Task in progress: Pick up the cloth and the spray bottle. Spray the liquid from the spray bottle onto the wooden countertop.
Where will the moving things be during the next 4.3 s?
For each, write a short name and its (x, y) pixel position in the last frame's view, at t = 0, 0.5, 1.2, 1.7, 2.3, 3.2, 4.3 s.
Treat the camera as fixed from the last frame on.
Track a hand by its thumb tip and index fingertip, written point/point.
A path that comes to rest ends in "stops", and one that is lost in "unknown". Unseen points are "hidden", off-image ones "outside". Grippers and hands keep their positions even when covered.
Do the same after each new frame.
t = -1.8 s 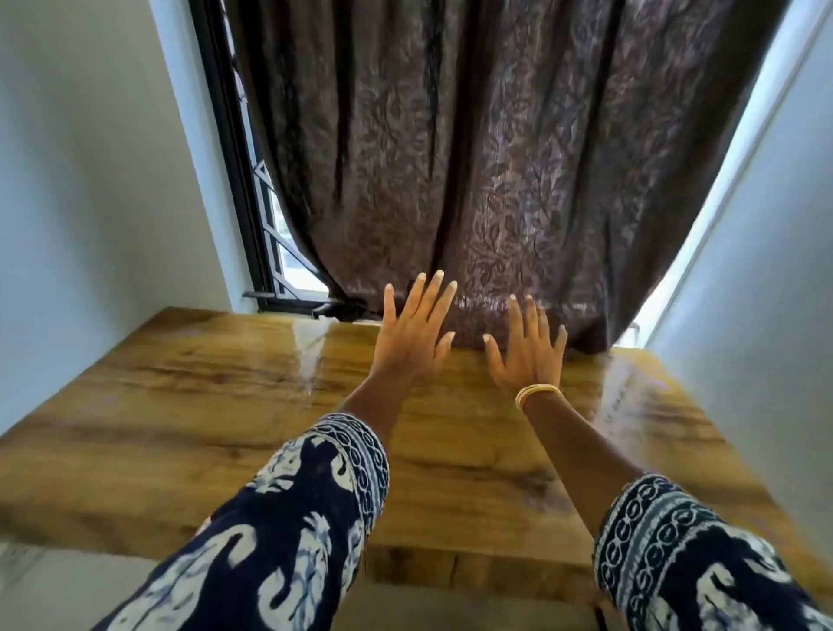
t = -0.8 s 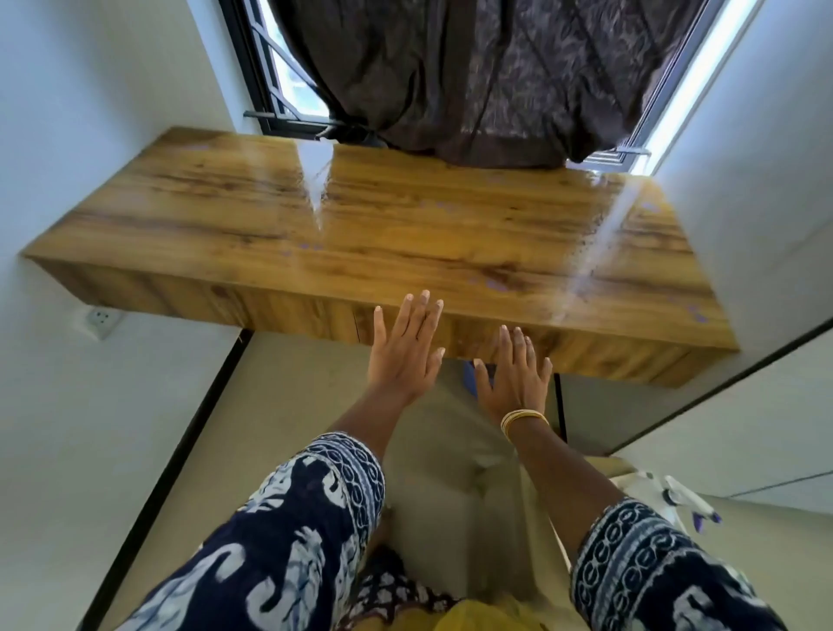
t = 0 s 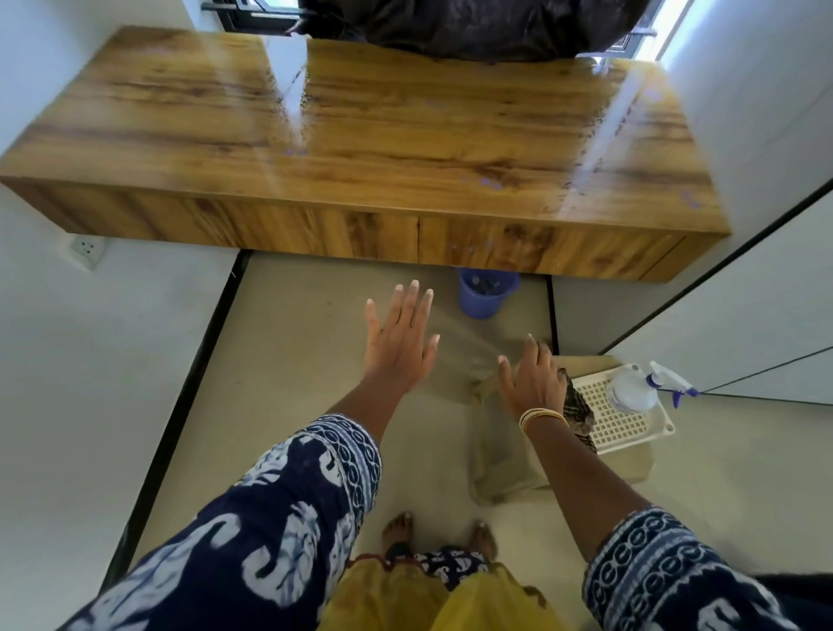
brown and black striped cloth: (578, 411) (578, 411) (564, 400) (534, 364) (525, 372) (503, 350) (245, 149)
white spray bottle with blue trigger: (638, 389) (638, 389) (638, 389) (638, 389) (643, 386) (574, 369) (355, 198)
left hand: (431, 335)/(421, 294) (505, 368)/(494, 333) (481, 347)/(486, 352) (512, 335)/(533, 352) (501, 348)/(506, 358) (472, 320)/(479, 333) (217, 112)/(248, 130)
right hand: (503, 360)/(531, 340) (565, 409)/(578, 384) (560, 403)/(570, 402) (527, 365)/(525, 360) (632, 392)/(630, 397) (578, 341)/(570, 340) (316, 95)/(312, 119)

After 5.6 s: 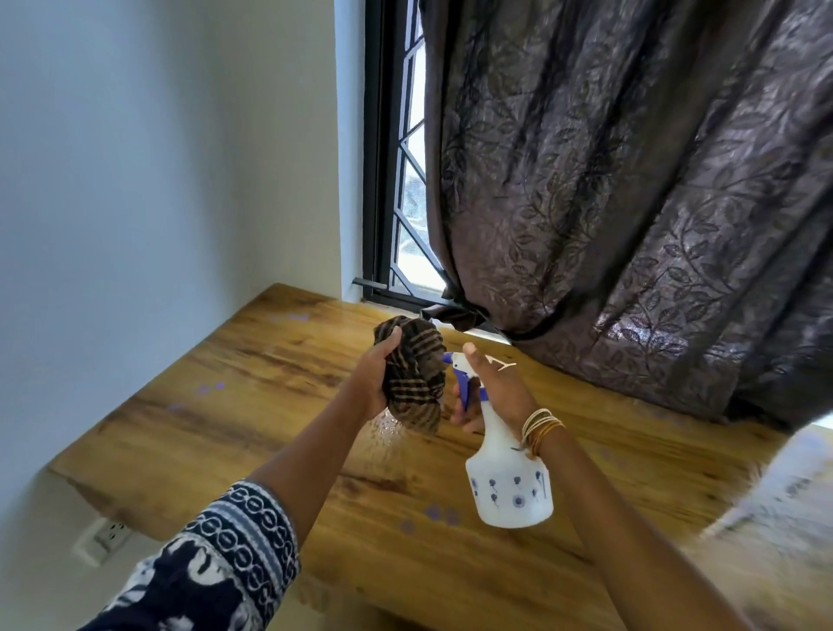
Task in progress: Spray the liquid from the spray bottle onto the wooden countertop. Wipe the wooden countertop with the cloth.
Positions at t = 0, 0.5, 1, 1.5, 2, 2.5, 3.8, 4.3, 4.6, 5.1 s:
brown and black striped cloth: (414, 372) (404, 360) (395, 354) (396, 353) (420, 360) (464, 377) (491, 393) (417, 423) (339, 432) (286, 377)
white spray bottle with blue trigger: (504, 458) (493, 457) (494, 447) (498, 442) (524, 451) (621, 424) (617, 379) (601, 390) stops
left hand: (402, 332)/(428, 346) (395, 322)/(414, 334) (386, 314)/(404, 326) (390, 312)/(409, 324) (412, 323)/(433, 337) (461, 336)/(476, 354) (495, 354)/(494, 370) (408, 392)/(403, 399) (334, 400)/(322, 402) (235, 408)/(234, 404)
right hand: (464, 343)/(452, 380) (447, 342)/(448, 386) (444, 337)/(441, 371) (448, 338)/(441, 362) (512, 350)/(491, 362) (631, 346)/(631, 351) (605, 348)/(601, 342) (406, 418)/(401, 408) (335, 423)/(331, 411) (283, 370)/(308, 352)

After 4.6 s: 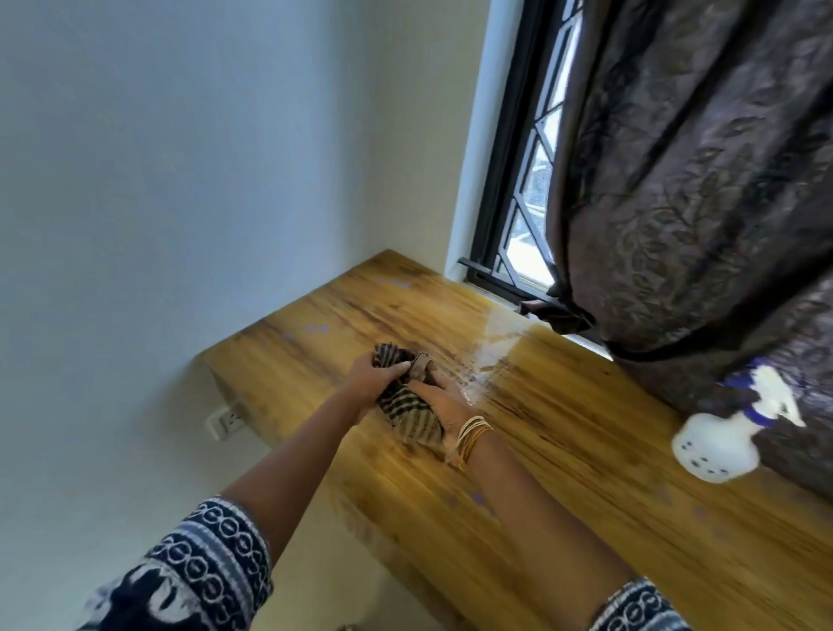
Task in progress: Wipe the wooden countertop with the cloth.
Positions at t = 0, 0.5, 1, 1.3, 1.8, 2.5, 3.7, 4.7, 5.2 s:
brown and black striped cloth: (407, 394) (376, 334) (365, 337) (388, 314) (299, 336) (271, 328) (234, 339) (405, 270) (371, 266)
left hand: (409, 364)/(400, 363) (330, 349)/(330, 346) (324, 375)/(328, 353) (306, 371)/(300, 352) (248, 356)/(239, 341) (238, 354)/(236, 338) (231, 380)/(197, 365) (318, 303)/(318, 291) (342, 303)/(337, 287)
right hand: (405, 384)/(405, 373) (375, 327)/(399, 316) (359, 351)/(364, 338) (389, 327)/(394, 317) (312, 351)/(307, 340) (298, 330)/(290, 321) (240, 364)/(232, 352) (402, 282)/(407, 276) (377, 275)/(375, 269)

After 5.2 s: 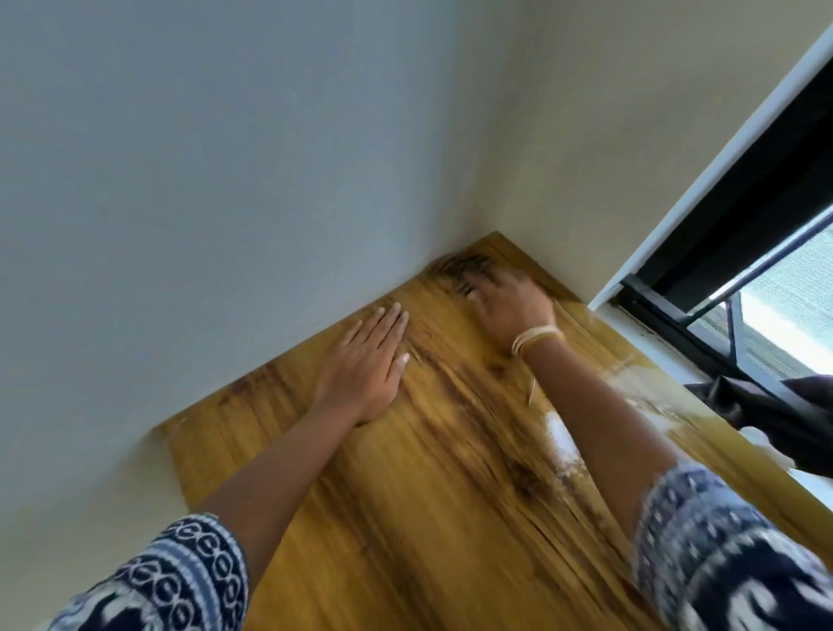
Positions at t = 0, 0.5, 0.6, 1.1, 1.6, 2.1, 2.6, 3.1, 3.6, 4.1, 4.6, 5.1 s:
brown and black striped cloth: (465, 271) (435, 275) (495, 242) (577, 306) (505, 377) (257, 592) (484, 410) (568, 390) outside (537, 449) (726, 473) outside
left hand: (405, 351)/(400, 309) (404, 349)/(401, 308) (404, 348)/(401, 307) (403, 347)/(401, 308) (287, 414)/(307, 377) (241, 477)/(252, 429) (236, 473)/(251, 426) (238, 471)/(249, 425) (240, 472)/(250, 426) (248, 475)/(260, 430) (449, 620)/(460, 546) (442, 604)/(461, 542)
right hand: (472, 292)/(469, 274) (467, 284)/(458, 265) (503, 260)/(502, 240) (568, 331)/(565, 318) (515, 399)/(517, 388) (284, 629)/(277, 590) (483, 443)/(478, 416) (587, 423)/(583, 393) outside (519, 495)/(512, 460) (725, 510)/(714, 470) outside

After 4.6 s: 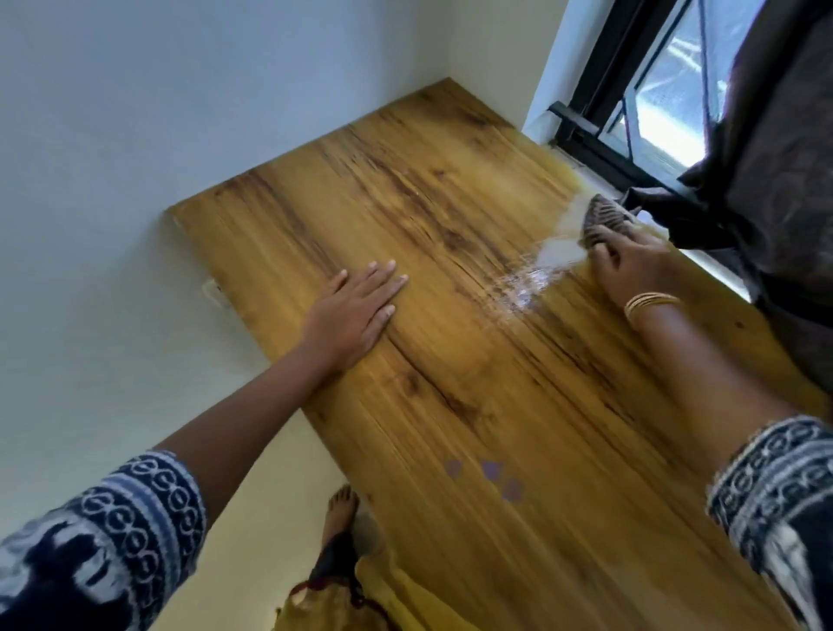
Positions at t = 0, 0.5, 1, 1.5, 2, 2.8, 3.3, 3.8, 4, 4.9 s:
brown and black striped cloth: (604, 221) (378, 408) (491, 312) (695, 316) (490, 477) (632, 340) (553, 327) (574, 422) (583, 440) outside
left hand: (389, 306)/(401, 274) (385, 302)/(402, 271) (384, 301)/(402, 270) (410, 379)/(431, 347) (415, 390)/(436, 357) (498, 354)/(514, 322) (533, 355)/(544, 322) (532, 355)/(546, 321) (530, 358)/(544, 325) (749, 468)/(753, 471)
right hand: (599, 244)/(600, 228) (426, 409)/(411, 389) (488, 351)/(486, 330) (676, 338)/(681, 315) (516, 523)/(500, 496) (639, 375)/(637, 346) (596, 354)/(588, 329) (572, 476)/(562, 436) (617, 477)/(597, 442) outside

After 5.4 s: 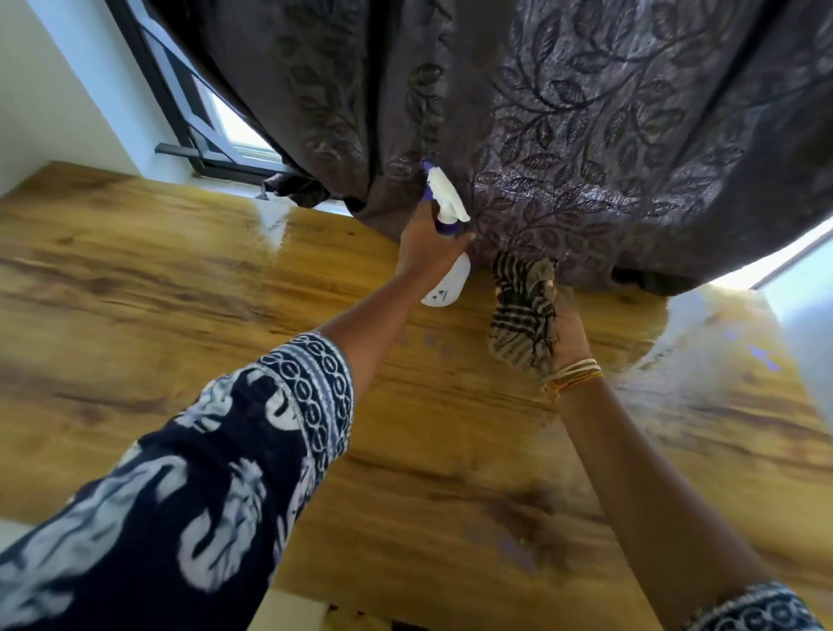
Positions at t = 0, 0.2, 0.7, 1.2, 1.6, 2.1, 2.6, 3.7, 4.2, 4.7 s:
brown and black striped cloth: (523, 312) (524, 315) (445, 314) (330, 316) (322, 310) (304, 299) (306, 331) (335, 392) (280, 503) (353, 260)
white spray bottle with blue trigger: (445, 255) (444, 255) (338, 308) (205, 381) (186, 372) (144, 306) (133, 295) (138, 300) stops
left hand: (472, 233)/(444, 215) (454, 230)/(428, 219) (356, 252)/(364, 259) (248, 340)/(274, 332) (228, 332)/(251, 329) (157, 266)/(175, 245) (162, 300)/(88, 273) (246, 423)/(253, 383) (230, 404)/(243, 372) (235, 398)/(245, 365)
right hand: (542, 271)/(508, 276) (555, 282)/(507, 278) (456, 285)/(421, 285) (343, 286)/(302, 298) (336, 276)/(293, 287) (301, 261)/(274, 273) (289, 294)/(291, 297) (380, 375)/(362, 360) (332, 512)/(305, 504) (351, 300)/(343, 284)

